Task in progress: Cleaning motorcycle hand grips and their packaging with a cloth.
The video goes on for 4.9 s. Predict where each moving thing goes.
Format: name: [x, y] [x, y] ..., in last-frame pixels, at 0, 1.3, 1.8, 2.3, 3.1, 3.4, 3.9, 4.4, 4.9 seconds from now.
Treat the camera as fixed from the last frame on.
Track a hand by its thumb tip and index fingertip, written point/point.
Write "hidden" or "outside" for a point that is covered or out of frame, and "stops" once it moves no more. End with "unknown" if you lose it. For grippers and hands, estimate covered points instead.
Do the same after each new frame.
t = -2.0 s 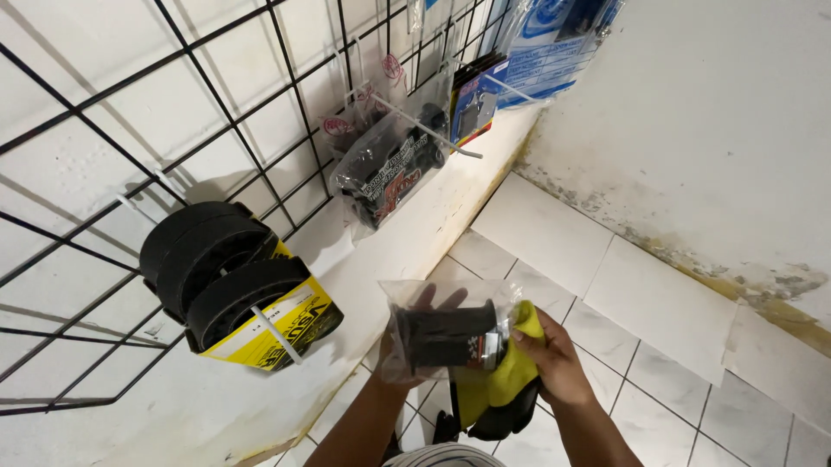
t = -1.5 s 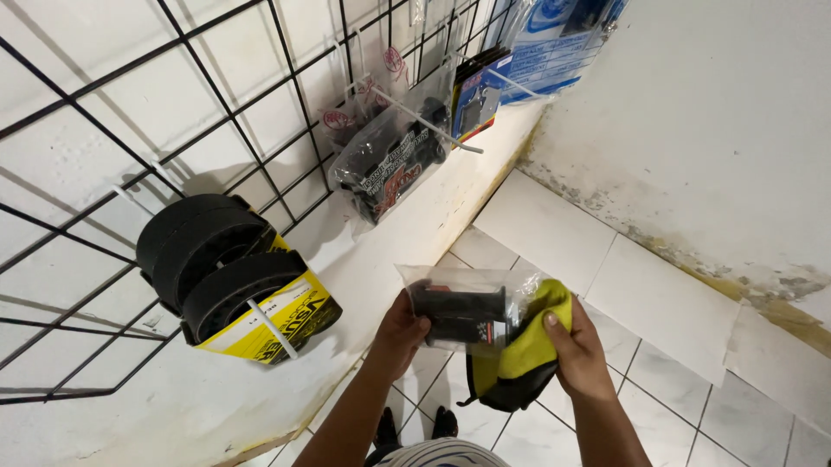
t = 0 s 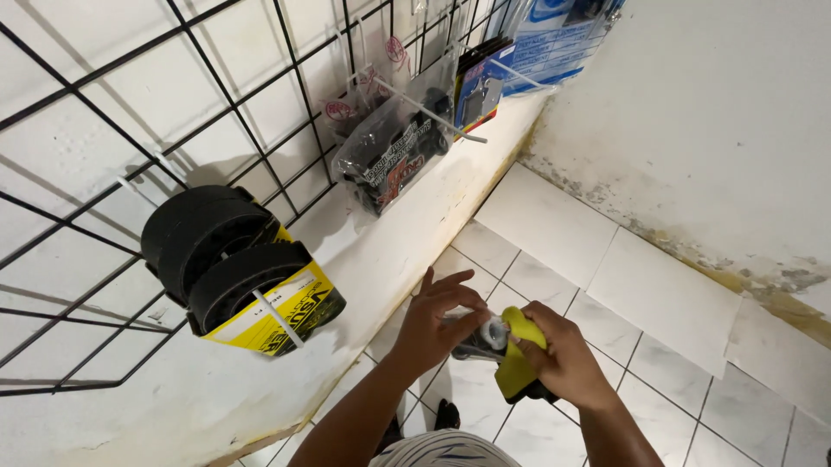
black hand grips in clear plastic bag: [483, 340] [466, 349] [478, 345] [476, 345] [464, 329] [452, 337] [457, 329] [453, 321] [455, 350]
yellow and black cloth: [519, 357] [503, 368] [520, 372] [530, 371] [548, 358] [490, 345] [508, 356] [533, 331] [514, 341]
left hand: [488, 322]/[484, 319] [484, 338]/[480, 334] [472, 335]/[469, 334] [463, 327]/[458, 327] [448, 314]/[446, 310] [465, 329]/[466, 322] [449, 317]/[447, 317] [427, 286]/[429, 283] [466, 279]/[468, 288]
right hand: [524, 349]/[513, 329] [497, 358]/[498, 333] [511, 370]/[506, 342] [521, 367]/[518, 343] [537, 347]/[535, 328] [482, 349]/[478, 313] [499, 347]/[497, 329] [539, 349]/[510, 330] [521, 373]/[498, 370]

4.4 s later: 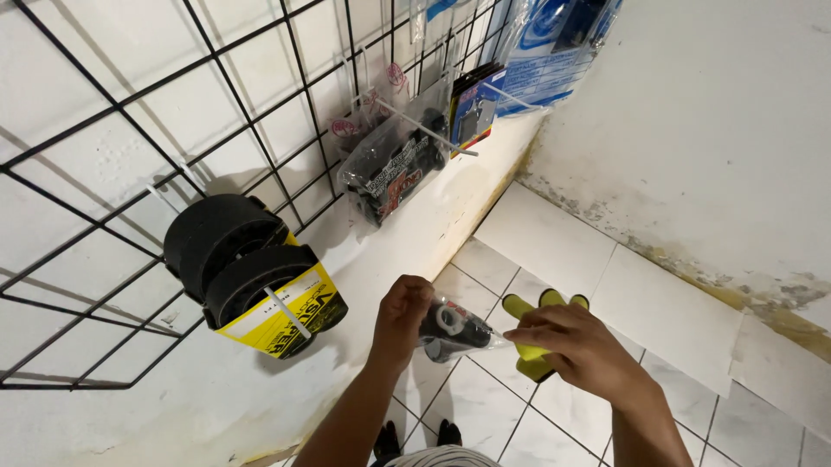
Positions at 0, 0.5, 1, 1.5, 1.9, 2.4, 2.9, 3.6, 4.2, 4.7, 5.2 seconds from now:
black hand grips in clear plastic bag: [454, 330] [457, 358] [487, 315] [492, 313] [484, 320] [480, 315] [462, 335] [478, 338] [478, 355] stops
yellow and black cloth: [532, 337] [515, 347] [543, 340] [545, 355] [526, 347] [523, 341] [493, 352] [525, 346] [518, 370] [506, 373] [509, 383]
left hand: [429, 295]/[431, 293] [467, 289]/[469, 298] [417, 306]/[464, 280] [473, 329]/[465, 287] [482, 332]/[470, 295] [478, 345]/[459, 295] [481, 353]/[476, 311] [488, 368]/[475, 317] [486, 350]/[482, 342] [487, 346]/[482, 345] [484, 343]/[477, 344]
right hand: [539, 356]/[510, 336] [522, 379]/[499, 375] [556, 285]/[553, 279] [564, 304]/[575, 290] [516, 325]/[534, 306] [532, 308]/[536, 283] [491, 357]/[483, 302] [520, 354]/[513, 311] [523, 359]/[505, 334] [511, 363]/[500, 330] [510, 361]/[505, 339]

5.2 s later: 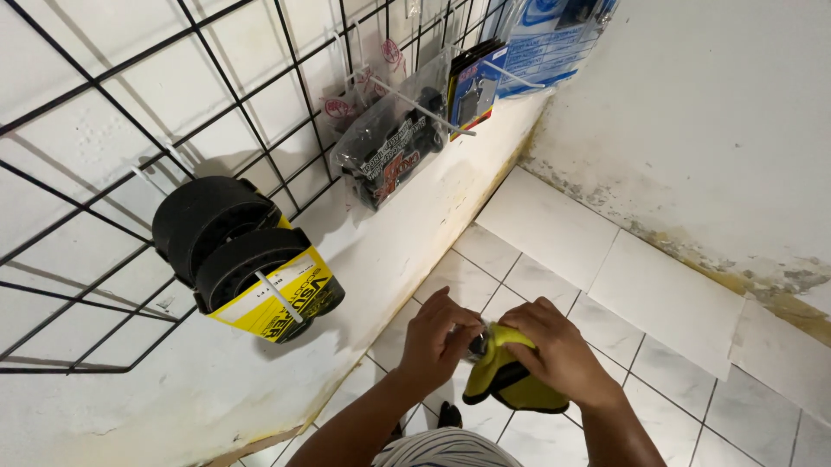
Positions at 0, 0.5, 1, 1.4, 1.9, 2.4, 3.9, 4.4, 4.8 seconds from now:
black hand grips in clear plastic bag: [478, 345] [485, 337] [485, 336] [490, 326] [489, 323] [481, 324] [462, 323] [456, 328] [465, 330]
yellow and black cloth: [506, 370] [542, 361] [501, 349] [503, 367] [499, 366] [519, 347] [511, 314] [497, 333] [503, 329]
left hand: [482, 330]/[474, 332] [462, 317]/[456, 316] [498, 325]/[491, 324] [465, 301]/[464, 270] [460, 310]/[465, 294] [454, 320]/[458, 313] [433, 307]/[429, 303] [434, 308]/[433, 303] [452, 319]/[449, 313]
right hand: [508, 348]/[503, 326] [544, 356]/[542, 328] [506, 355]/[502, 311] [522, 335]/[518, 325] [521, 334]/[515, 319] [538, 339]/[537, 296] [498, 335]/[504, 300] [503, 322]/[507, 314] [491, 343]/[496, 297]

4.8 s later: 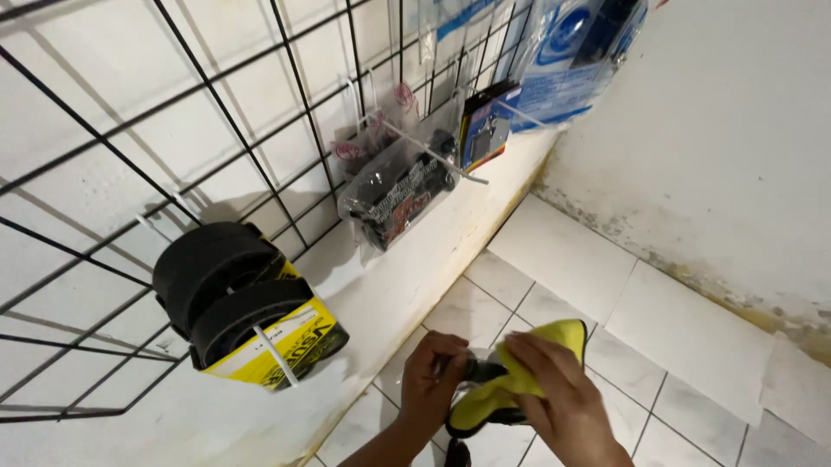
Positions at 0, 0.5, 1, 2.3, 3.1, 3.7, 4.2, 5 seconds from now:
black hand grips in clear plastic bag: [476, 375] [473, 380] [470, 385] [465, 397] [473, 393] [476, 385] [444, 375] [466, 349]
yellow and black cloth: [517, 379] [501, 408] [507, 406] [505, 420] [510, 422] [513, 411] [488, 402] [507, 370]
left hand: [462, 363]/[460, 356] [472, 373]/[470, 368] [464, 369]/[461, 366] [455, 364]/[450, 363] [459, 359]/[455, 359] [444, 354]/[440, 353] [408, 350]/[406, 350] [434, 329]/[434, 320]
right hand: [503, 393]/[509, 344] [488, 392]/[481, 360] [500, 393]/[498, 367] [513, 398]/[524, 374] [524, 400]/[533, 382] [527, 394]/[533, 361] [498, 372]/[496, 359] [523, 368]/[527, 358]

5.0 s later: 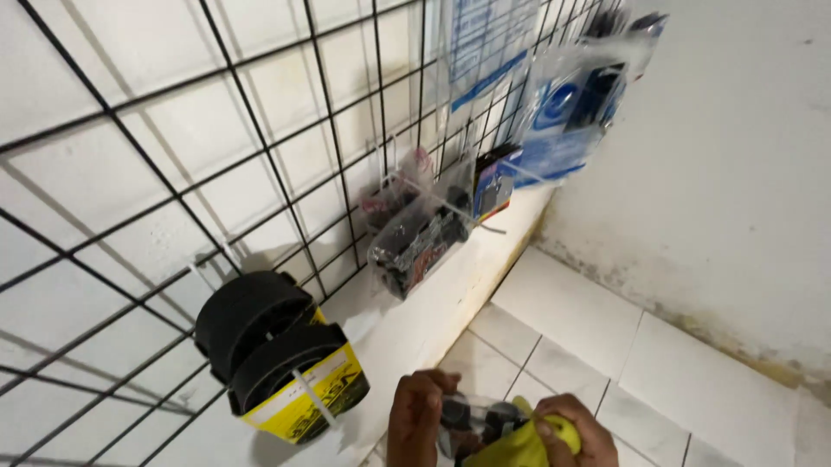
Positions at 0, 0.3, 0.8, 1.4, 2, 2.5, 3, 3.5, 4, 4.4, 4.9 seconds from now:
black hand grips in clear plastic bag: [478, 427] [497, 433] [493, 421] [472, 383] [471, 379] [479, 399] [467, 392] [478, 392] [480, 406] [485, 394] [484, 398]
yellow and black cloth: [526, 444] [575, 439] [557, 430] [512, 445] [504, 414] [548, 459] [502, 429] [516, 436] [548, 460] [523, 429] [529, 437]
left hand: [441, 411]/[439, 402] [488, 459]/[479, 392] [492, 434]/[483, 391] [454, 374]/[448, 343] [466, 376]/[460, 353] [465, 384]/[459, 364] [472, 390]/[469, 367] [470, 388]/[466, 369] [462, 386]/[461, 369] [483, 393]/[483, 374] [461, 387]/[463, 371]
right hand: [542, 439]/[543, 427] [578, 418]/[585, 419] [579, 396]/[572, 385] [522, 420]/[529, 392] [507, 397]/[511, 381] [551, 460]/[552, 448] [485, 437]/[484, 394] [496, 449]/[482, 424] outside/[537, 458] [516, 466]/[502, 429] outside/[501, 457]

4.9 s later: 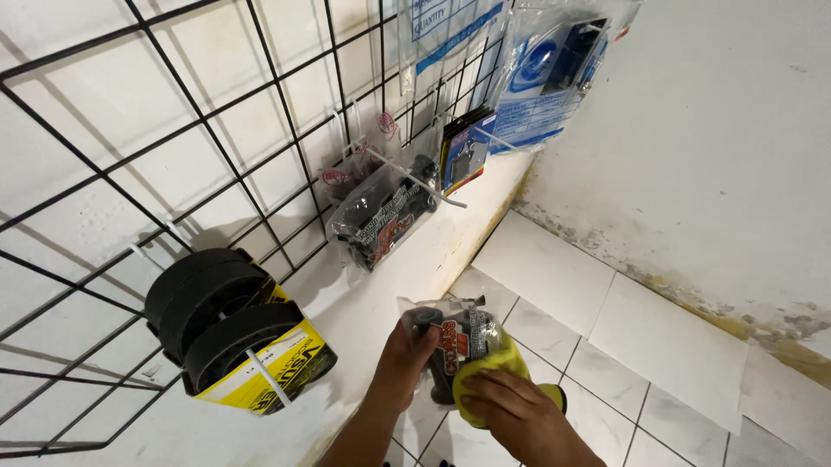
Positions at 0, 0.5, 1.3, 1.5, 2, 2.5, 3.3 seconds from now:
black hand grips in clear plastic bag: [457, 345] [468, 356] [470, 357] [476, 363] [481, 367] [510, 353] [507, 356]
yellow and black cloth: [496, 383] [538, 374] [505, 385] [517, 427] stops
left hand: [437, 332]/[439, 318] [452, 338]/[451, 319] [449, 348]/[445, 324] [451, 349]/[451, 327] [457, 355]/[460, 327] [462, 382]/[465, 343] [449, 375]/[453, 357]
right hand: [482, 419]/[468, 398] [547, 393]/[552, 366] [503, 389]/[523, 334] [520, 375]/[512, 344] [525, 377]/[514, 355] [548, 367]/[534, 354] [543, 372]/[534, 352]

